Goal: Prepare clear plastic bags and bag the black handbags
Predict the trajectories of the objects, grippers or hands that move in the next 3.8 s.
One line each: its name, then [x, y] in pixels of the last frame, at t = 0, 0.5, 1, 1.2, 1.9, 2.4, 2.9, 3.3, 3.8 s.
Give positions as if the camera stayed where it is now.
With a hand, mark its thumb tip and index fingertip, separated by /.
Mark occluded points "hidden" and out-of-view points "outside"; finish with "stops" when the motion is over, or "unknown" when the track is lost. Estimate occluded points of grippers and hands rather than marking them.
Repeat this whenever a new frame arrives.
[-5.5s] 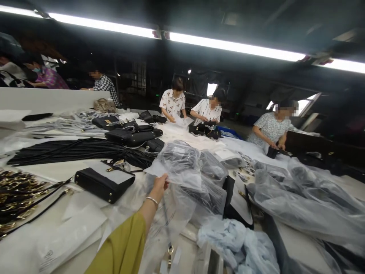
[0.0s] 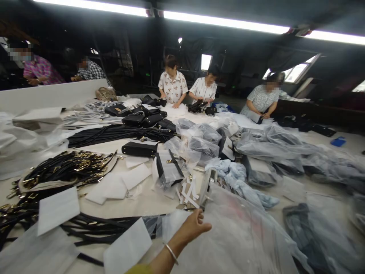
stack of clear plastic bags: [240, 236] [240, 238] outside outside outside outside outside outside outside
left hand: [209, 226]/[202, 211] [208, 218]/[203, 220] [167, 254]/[164, 259] [159, 262]/[156, 260] outside outside outside [268, 273]/[258, 264] [260, 257]/[261, 246]

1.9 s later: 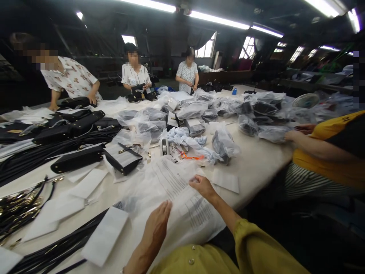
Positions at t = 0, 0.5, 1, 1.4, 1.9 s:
stack of clear plastic bags: [168, 205] [176, 207] [176, 202] [186, 202] [184, 210]
left hand: [156, 217]/[169, 203] [166, 251]/[179, 238] [180, 216]/[181, 225] [202, 174]/[198, 174] [194, 168]/[194, 163]
right hand: [190, 183]/[190, 184] [208, 226]/[201, 221] [204, 234]/[202, 229] [205, 228]/[200, 230] [205, 233]/[203, 234]

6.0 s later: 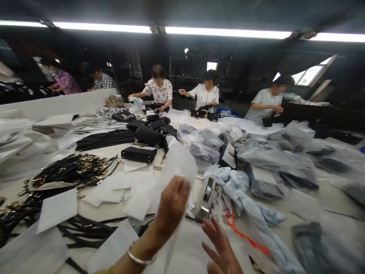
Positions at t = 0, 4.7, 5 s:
clear plastic bag: [176, 171] [179, 266] [176, 268]
left hand: [191, 187]/[190, 189] [167, 217]/[167, 208] [174, 227]/[177, 217]
right hand: [207, 272]/[207, 226] [228, 205]/[228, 204] unknown

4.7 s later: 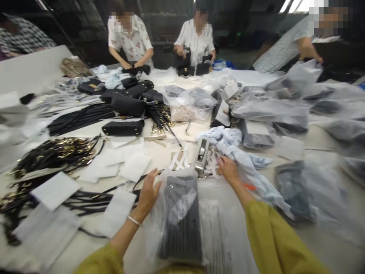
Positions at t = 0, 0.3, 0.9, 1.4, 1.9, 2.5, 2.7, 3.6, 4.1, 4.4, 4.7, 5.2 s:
black handbag: [181, 217] [179, 216] [180, 220] [181, 221] [179, 223] [176, 221] [177, 221] [177, 214] [171, 219] [179, 215] [178, 221] [180, 219]
clear plastic bag: [176, 213] [173, 215] [172, 227] [174, 230] [171, 233] [169, 235] [170, 235] [170, 228] [165, 234] [173, 223] [171, 227] [174, 226]
scissors with orange ribbon: hidden hidden [182, 200] [180, 215] [183, 216] [186, 214] [185, 216] [183, 217] [217, 225] [212, 242] [206, 250] [198, 259]
left hand: [160, 182]/[159, 174] [168, 188]/[169, 179] [158, 212]/[151, 209] [150, 220]/[147, 219] [149, 221]/[147, 221] [148, 220]/[146, 220] [148, 219]/[147, 221] [148, 218]/[147, 225] [147, 232]/[152, 218] [175, 266]/[168, 259] outside outside/[180, 273]

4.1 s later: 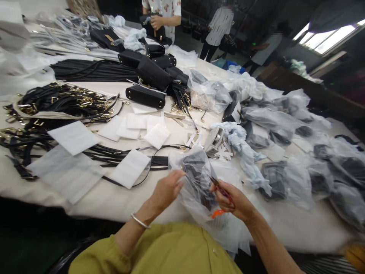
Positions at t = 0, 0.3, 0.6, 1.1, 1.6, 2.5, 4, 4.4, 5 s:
black handbag: [198, 179] [199, 179] [201, 183] [203, 181] [203, 180] [196, 184] [192, 153] [158, 117] [158, 117]
clear plastic bag: [197, 186] [196, 183] [197, 185] [200, 184] [200, 183] [187, 180] [189, 149] [200, 161] [208, 163]
scissors with orange ribbon: [221, 193] [211, 206] [207, 210] [198, 216] [198, 211] [246, 161] [231, 152] stops
left hand: [180, 184]/[184, 175] [198, 210]/[192, 205] [190, 216]/[192, 214] [192, 215]/[205, 213] [195, 216]/[202, 211] [161, 167]/[158, 163] [178, 139]/[176, 141] [146, 101]/[135, 96] [188, 160]/[183, 161]
right hand: [217, 181]/[210, 192] [211, 192]/[205, 202] [212, 201]/[205, 211] [207, 212]/[200, 224] [203, 205]/[198, 215] [244, 157]/[245, 155] unknown

